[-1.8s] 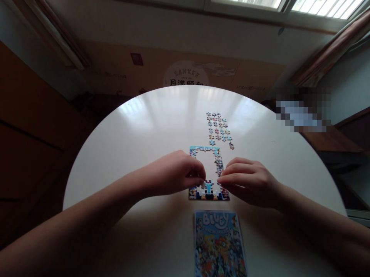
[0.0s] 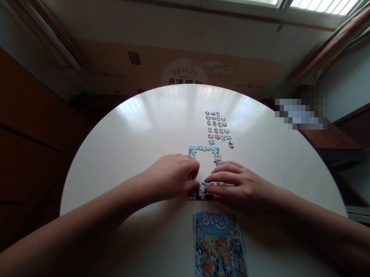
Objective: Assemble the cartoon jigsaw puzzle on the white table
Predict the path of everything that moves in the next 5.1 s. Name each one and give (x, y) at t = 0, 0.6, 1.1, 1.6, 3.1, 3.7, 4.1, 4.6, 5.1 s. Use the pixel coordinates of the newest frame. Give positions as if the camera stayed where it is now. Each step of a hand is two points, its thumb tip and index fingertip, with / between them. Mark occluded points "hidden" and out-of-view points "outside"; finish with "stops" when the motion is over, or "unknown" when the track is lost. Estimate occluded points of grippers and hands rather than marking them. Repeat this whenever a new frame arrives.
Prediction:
white and dark blue jigsaw piece: (218, 114) (218, 114) (218, 114) (218, 114) (235, 115) (264, 109) (268, 109) (227, 164) (216, 184)
left hand: (196, 184)/(191, 182) (195, 184)/(190, 183) (199, 183)/(189, 183) (198, 187)/(187, 186) (188, 143)/(171, 156) (183, 137)/(166, 144) (183, 138)/(168, 145) (195, 153)/(176, 162) (201, 188)/(202, 187)
right hand: (217, 198)/(207, 192) (215, 206)/(202, 191) (254, 138)/(252, 125) (245, 131)/(246, 119) (238, 117)/(236, 117) (262, 110)/(264, 113) (265, 107)/(269, 109) (233, 165)/(232, 163) (220, 187)/(219, 187)

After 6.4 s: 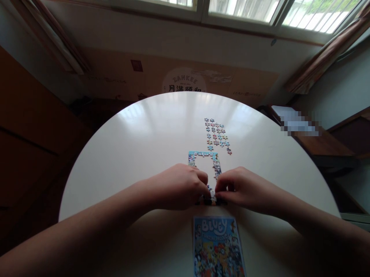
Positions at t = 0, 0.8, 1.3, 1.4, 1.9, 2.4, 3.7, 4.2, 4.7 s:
left hand: (197, 195)/(207, 202) (199, 197)/(206, 203) (196, 178)/(201, 180) (189, 161)/(191, 163) (189, 155)/(191, 156) (187, 150)/(188, 152) (186, 150)/(187, 152) (186, 151)/(187, 152) (185, 150)/(186, 149)
right hand: (220, 197)/(219, 201) (218, 195)/(227, 195) (216, 191)/(231, 194) (216, 192)/(232, 196) (214, 193)/(228, 196) (214, 201)/(217, 200) (236, 145)/(225, 144) (237, 146)/(228, 141) (236, 146)/(227, 140)

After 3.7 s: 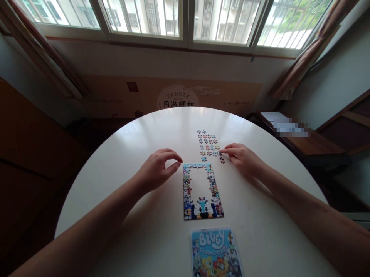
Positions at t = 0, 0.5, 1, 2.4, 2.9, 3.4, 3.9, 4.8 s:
light blue patterned jigsaw piece: (221, 158) (221, 158) (221, 158) (221, 158) (225, 157) (229, 156) (229, 155) (221, 154)
left hand: (180, 163)/(182, 165) (180, 164)/(182, 165) (180, 163)/(181, 162) (178, 159)/(179, 154) (175, 157)/(176, 152) (174, 156)/(174, 154) (174, 158)/(175, 157) (176, 159)/(177, 159)
right hand: (228, 153)/(219, 153) (229, 154)/(221, 150) (228, 154)/(220, 149) (232, 156)/(221, 150) (232, 156)/(224, 154) (235, 156)/(228, 155) (232, 155)/(229, 153) (224, 161)/(222, 160)

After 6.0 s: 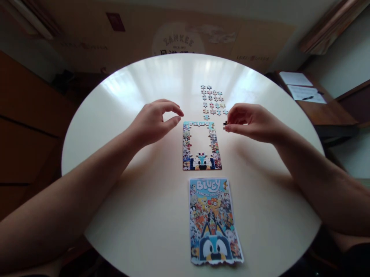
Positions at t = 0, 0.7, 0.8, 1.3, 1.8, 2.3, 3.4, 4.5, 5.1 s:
red and dark jigsaw piece: (225, 125) (205, 138) (206, 137) (204, 141) (201, 144) (194, 153) (196, 147) (229, 123) (230, 121)
left hand: (181, 119)/(183, 119) (201, 140)/(204, 143) (201, 140)/(203, 143) (201, 139)/(202, 143) (198, 141)/(198, 146) (187, 141)/(188, 143) (181, 144)/(184, 146) (178, 139)/(179, 141) (179, 136)/(180, 140)
right hand: (224, 131)/(229, 127) (208, 142)/(206, 136) (208, 141)/(208, 136) (206, 145)/(210, 140) (206, 149)/(205, 147) (201, 156)/(199, 158) (203, 148)/(199, 150) (233, 124)/(231, 127) (242, 104)/(237, 102)

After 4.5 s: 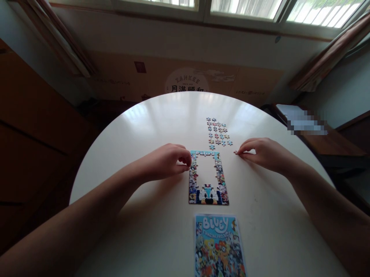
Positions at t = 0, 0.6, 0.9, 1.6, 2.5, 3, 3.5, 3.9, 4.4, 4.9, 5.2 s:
left hand: (188, 168)/(189, 170) (189, 166)/(189, 169) (190, 160)/(190, 162) (187, 149)/(187, 148) (183, 146)/(184, 146) (189, 149)/(187, 147) (186, 155)/(187, 147) (185, 153)/(186, 148) (186, 143)/(186, 142) (186, 141)/(186, 143) (185, 133)/(182, 139)
right hand: (240, 154)/(238, 157) (247, 137)/(242, 134) (242, 138)/(238, 130) (243, 137)/(243, 125) (244, 132)/(243, 123) (243, 131)/(239, 124) (244, 131)/(237, 125) (241, 131)/(234, 126) (240, 130)/(233, 127) stops

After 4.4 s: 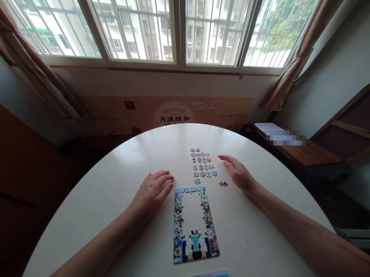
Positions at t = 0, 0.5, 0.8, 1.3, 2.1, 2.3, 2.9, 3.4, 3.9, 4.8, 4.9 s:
dark blue patterned jigsaw piece: (193, 150) (193, 150) (193, 150) (193, 150) (193, 150) (192, 151) (182, 148) (181, 148) hidden hidden hidden
blue and white jigsaw piece: (198, 150) (198, 150) (198, 150) (198, 150) (198, 150) (198, 150) (198, 150) (198, 150) (197, 151) (189, 158) hidden
left hand: (172, 183)/(174, 180) (172, 182)/(174, 182) (172, 171)/(169, 178) (176, 152)/(176, 153) (185, 150)/(191, 147) (185, 151)/(194, 150) (179, 148)/(185, 147) (179, 148)/(183, 147) (191, 155)/(199, 152) (182, 160)/(188, 160) (181, 163)/(187, 162)
right hand: (224, 161)/(218, 157) (223, 161)/(217, 158) (223, 161)/(217, 158) (223, 152)/(219, 151) (225, 152)/(222, 150) stops

